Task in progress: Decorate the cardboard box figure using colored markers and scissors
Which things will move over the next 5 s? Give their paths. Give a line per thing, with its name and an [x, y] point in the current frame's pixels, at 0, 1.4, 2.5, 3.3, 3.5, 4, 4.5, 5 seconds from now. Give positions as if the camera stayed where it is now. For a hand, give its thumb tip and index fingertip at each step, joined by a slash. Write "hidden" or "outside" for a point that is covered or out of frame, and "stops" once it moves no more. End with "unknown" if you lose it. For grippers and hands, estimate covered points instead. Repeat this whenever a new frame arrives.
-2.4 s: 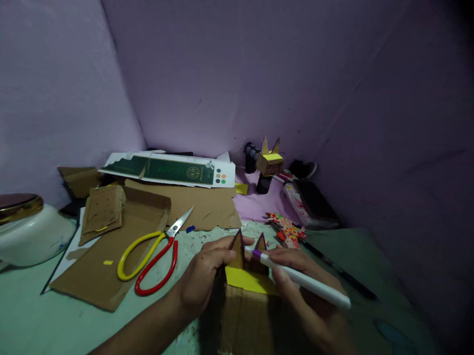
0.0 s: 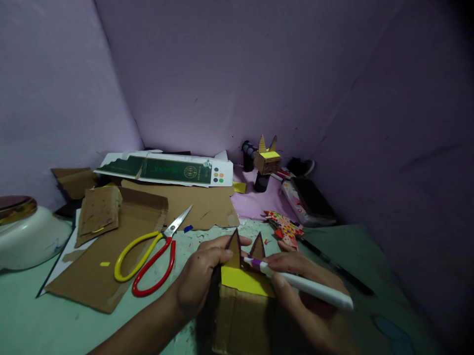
cardboard box figure with pointed ears and yellow top: [245, 299] [245, 300] [240, 301] [239, 298] [244, 300] [244, 309] [251, 262] [246, 257]
white marker with purple tip: [298, 282] [299, 283] [285, 279] [278, 288] [339, 259] [281, 276] [294, 248] [284, 255]
left hand: [237, 254]/[251, 241] [238, 254]/[250, 243] [237, 228]/[254, 249] [229, 226]/[250, 239] [224, 228]/[248, 239] [235, 233]/[253, 242] [255, 286]/[236, 219] [254, 276]/[244, 230]
right hand: [276, 275]/[267, 274] [275, 276]/[266, 278] [266, 267]/[257, 258] [259, 280]/[248, 279] [313, 247]/[305, 233] [253, 345]/[263, 271] [258, 290]/[281, 239] [256, 272]/[273, 242]

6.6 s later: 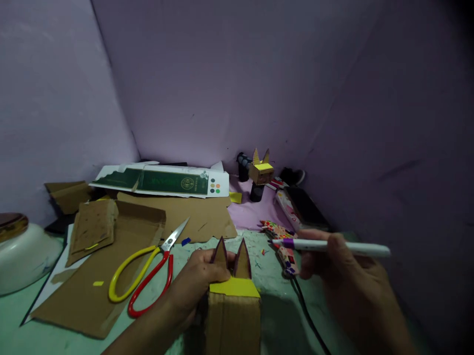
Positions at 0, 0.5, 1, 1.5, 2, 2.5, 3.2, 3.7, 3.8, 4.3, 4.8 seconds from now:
cardboard box figure with pointed ears and yellow top: [234, 305] [237, 294] [238, 297] [239, 299] stops
white marker with purple tip: [330, 247] [304, 262] [300, 266] [296, 271] [293, 274] [294, 272] [295, 285] [298, 282] [299, 280] [299, 277] [300, 274]
left hand: [235, 277]/[242, 263] [236, 265]/[252, 265] [239, 268]/[250, 266] [240, 271]/[255, 272] [240, 271]/[253, 271] [239, 271]/[254, 272] [238, 270]/[253, 271] [239, 272]/[256, 272] [239, 272]/[257, 273] [239, 273]/[252, 276] [239, 272]/[252, 275]
right hand: [326, 234]/[298, 234] [290, 252]/[276, 260] unknown

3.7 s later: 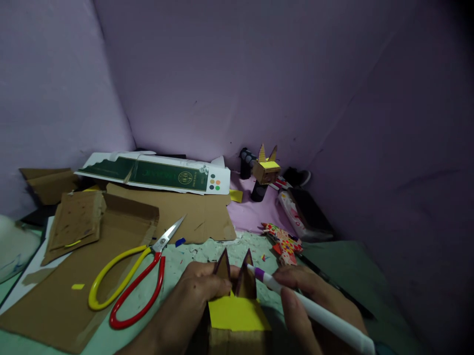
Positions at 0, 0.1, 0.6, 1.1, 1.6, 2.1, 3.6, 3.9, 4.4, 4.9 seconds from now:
white marker with purple tip: [310, 308] [312, 305] [312, 300] [313, 297] [325, 294] [312, 295] [318, 291] [314, 292] [316, 301] [315, 305]
left hand: [239, 287]/[259, 288] [239, 288]/[259, 289] [240, 288]/[254, 293] [239, 287]/[254, 290] [238, 285]/[256, 278] [241, 286]/[258, 283] [238, 283]/[247, 276] [238, 283]/[242, 276] [239, 282]/[244, 273] [239, 284]/[245, 274]
right hand: [286, 287]/[275, 290] [288, 284]/[277, 287] [289, 280]/[278, 278] [287, 278]/[278, 277] [294, 277]/[285, 274] [287, 279]/[278, 279] [293, 275]/[286, 284] [290, 277]/[286, 289] [295, 286]/[290, 301] [296, 290]/[291, 306]

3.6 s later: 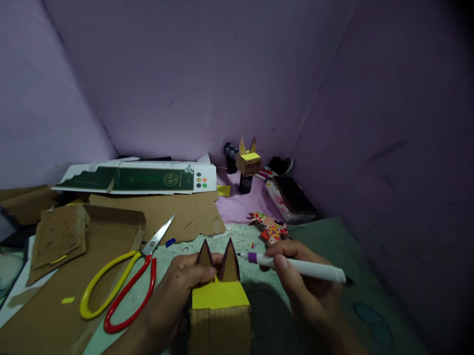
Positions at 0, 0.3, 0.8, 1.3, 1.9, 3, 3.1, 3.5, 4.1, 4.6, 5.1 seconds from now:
white marker with purple tip: [292, 266] [289, 268] [291, 274] [290, 279] [291, 267] [294, 285] [293, 283] [295, 288] [300, 283] [294, 285] [292, 275]
right hand: [271, 255]/[265, 265] [268, 258]/[265, 269] [273, 265]/[269, 279] [273, 268]/[270, 283] [278, 265]/[273, 268] [281, 281]/[275, 287] [281, 280]/[274, 285] [281, 283]/[275, 294] [285, 278]/[279, 284] [280, 280]/[273, 283] [279, 270]/[272, 271]

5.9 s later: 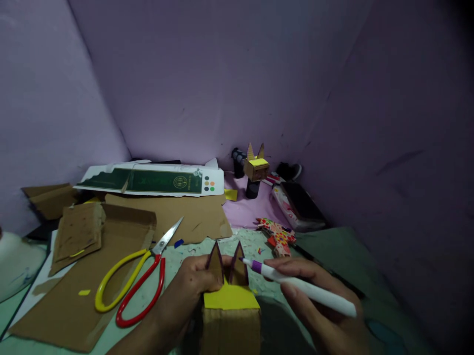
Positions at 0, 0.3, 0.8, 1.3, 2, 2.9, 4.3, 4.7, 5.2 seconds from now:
cardboard box figure with pointed ears and yellow top: [231, 311] [231, 318] [233, 323] [234, 326] [235, 328] [235, 327] [226, 309] stops
white marker with purple tip: [298, 286] [295, 294] [301, 304] [294, 307] [295, 306] [301, 291] [274, 246] [266, 262] [269, 269]
left hand: [228, 284]/[245, 267] [224, 293]/[245, 275] [228, 291]/[253, 283] [231, 291]/[254, 285] [232, 294]/[252, 291] [231, 293]/[250, 289] [218, 269]/[229, 265] [223, 270]/[238, 269] [221, 273]/[235, 274]
right hand: [282, 280]/[276, 277] [284, 291]/[271, 289] [280, 297]/[266, 294] [274, 302]/[266, 299] [271, 304]/[265, 301] [284, 285]/[271, 279] [264, 242]/[256, 241] [257, 264]/[249, 257] [253, 267]/[245, 263]

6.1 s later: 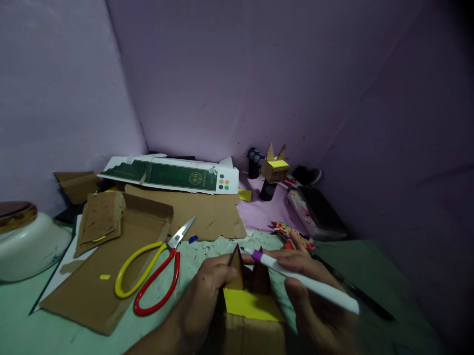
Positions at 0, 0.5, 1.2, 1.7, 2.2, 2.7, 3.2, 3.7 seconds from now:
white marker with purple tip: [301, 279] [300, 280] [300, 282] [304, 284] [302, 288] [303, 289] [298, 291] [310, 283]
left hand: [244, 272]/[263, 273] [244, 273]/[261, 277] [244, 273]/[250, 284] [243, 272]/[259, 267] [242, 272]/[261, 267] [243, 275]/[261, 269] [242, 272]/[260, 267] [237, 250]/[253, 254]
right hand: [285, 278]/[276, 270] [283, 278]/[276, 273] [284, 279]/[277, 276] [285, 282]/[279, 284] [286, 285]/[277, 292] [285, 285]/[278, 293] [282, 288]/[273, 297] [292, 280]/[284, 277]

